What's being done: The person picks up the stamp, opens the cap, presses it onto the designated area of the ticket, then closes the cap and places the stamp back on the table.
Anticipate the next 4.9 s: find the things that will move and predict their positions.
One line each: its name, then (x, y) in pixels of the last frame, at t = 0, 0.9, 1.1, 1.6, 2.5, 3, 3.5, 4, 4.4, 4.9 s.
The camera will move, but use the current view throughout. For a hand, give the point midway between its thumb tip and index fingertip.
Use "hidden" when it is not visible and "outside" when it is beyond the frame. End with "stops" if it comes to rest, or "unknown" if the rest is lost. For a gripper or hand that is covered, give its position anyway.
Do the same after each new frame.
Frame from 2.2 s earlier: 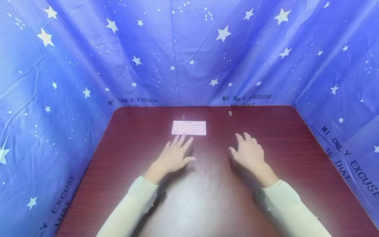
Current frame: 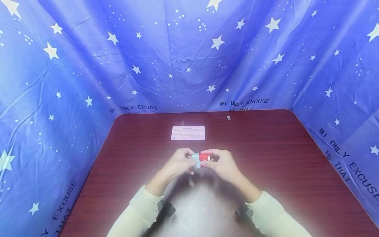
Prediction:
red and light-blue stamp: (202, 159) (201, 162) (204, 159) (202, 164) (202, 166) (212, 157) (229, 152) (235, 153) stops
light-blue stamp cap: (194, 161) (193, 163) (196, 161) (194, 166) (194, 169) (178, 166) (170, 160) (162, 156) (156, 152) (158, 151)
left hand: (198, 163) (199, 165) (200, 161) (199, 167) (197, 169) (179, 159) (162, 152) (162, 157) (159, 157) (165, 150)
right hand: (204, 159) (204, 162) (207, 159) (204, 164) (205, 165) (216, 156) (232, 150) (239, 152) stops

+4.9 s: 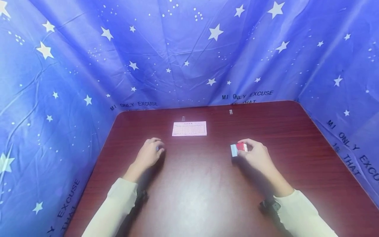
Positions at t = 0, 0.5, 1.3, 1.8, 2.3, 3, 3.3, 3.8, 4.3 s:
red and light-blue stamp: (238, 149) (237, 150) (236, 151) (233, 152) (229, 152) (222, 160) (221, 162) (215, 169) (210, 172)
pink paper ticket: (189, 128) (188, 130) (190, 131) (195, 140) (200, 155) (199, 169) stops
left hand: (166, 148) (178, 129) (182, 133) (185, 144) (189, 160) (189, 173) (191, 172) (186, 171) (186, 171)
right hand: (243, 148) (240, 149) (239, 150) (236, 150) (233, 151) (225, 158) (224, 160) (218, 167) (214, 172)

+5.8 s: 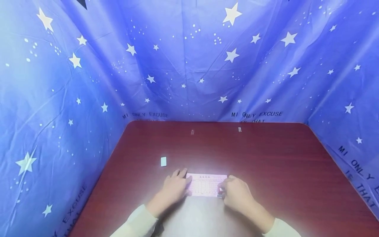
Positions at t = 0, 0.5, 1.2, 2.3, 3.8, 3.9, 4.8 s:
red and light-blue stamp: (220, 191) (220, 191) (243, 180) (245, 182) stops
pink paper ticket: (207, 185) (207, 185) (207, 185) (209, 186) (267, 151) (268, 151) (274, 147)
right hand: (227, 195) (229, 195) (247, 178) (247, 182) (292, 153) unknown

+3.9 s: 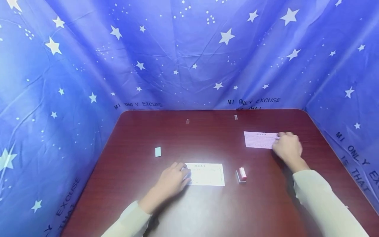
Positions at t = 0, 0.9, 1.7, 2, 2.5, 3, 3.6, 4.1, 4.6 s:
red and light-blue stamp: (241, 175) (241, 175) (238, 173) (225, 173) (215, 179) stops

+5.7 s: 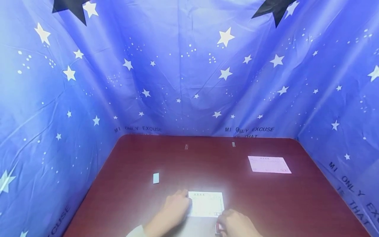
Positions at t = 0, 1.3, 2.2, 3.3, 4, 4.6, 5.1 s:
white paper ticket: (204, 204) (204, 200) (204, 197) hidden (267, 160) (271, 157) (271, 156)
left hand: (188, 209) (188, 205) (189, 203) (188, 201) stops
right hand: (225, 233) (221, 203) (224, 192) unknown

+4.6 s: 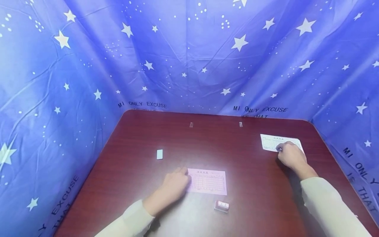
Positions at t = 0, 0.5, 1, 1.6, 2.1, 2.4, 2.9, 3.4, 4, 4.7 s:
red and light-blue stamp: (221, 206) (221, 206) (223, 204) (221, 194) (219, 186) stops
right hand: (283, 152) (279, 149) (224, 202) (225, 196) (221, 187) (223, 187) (222, 188) (223, 188) (223, 189) (226, 192)

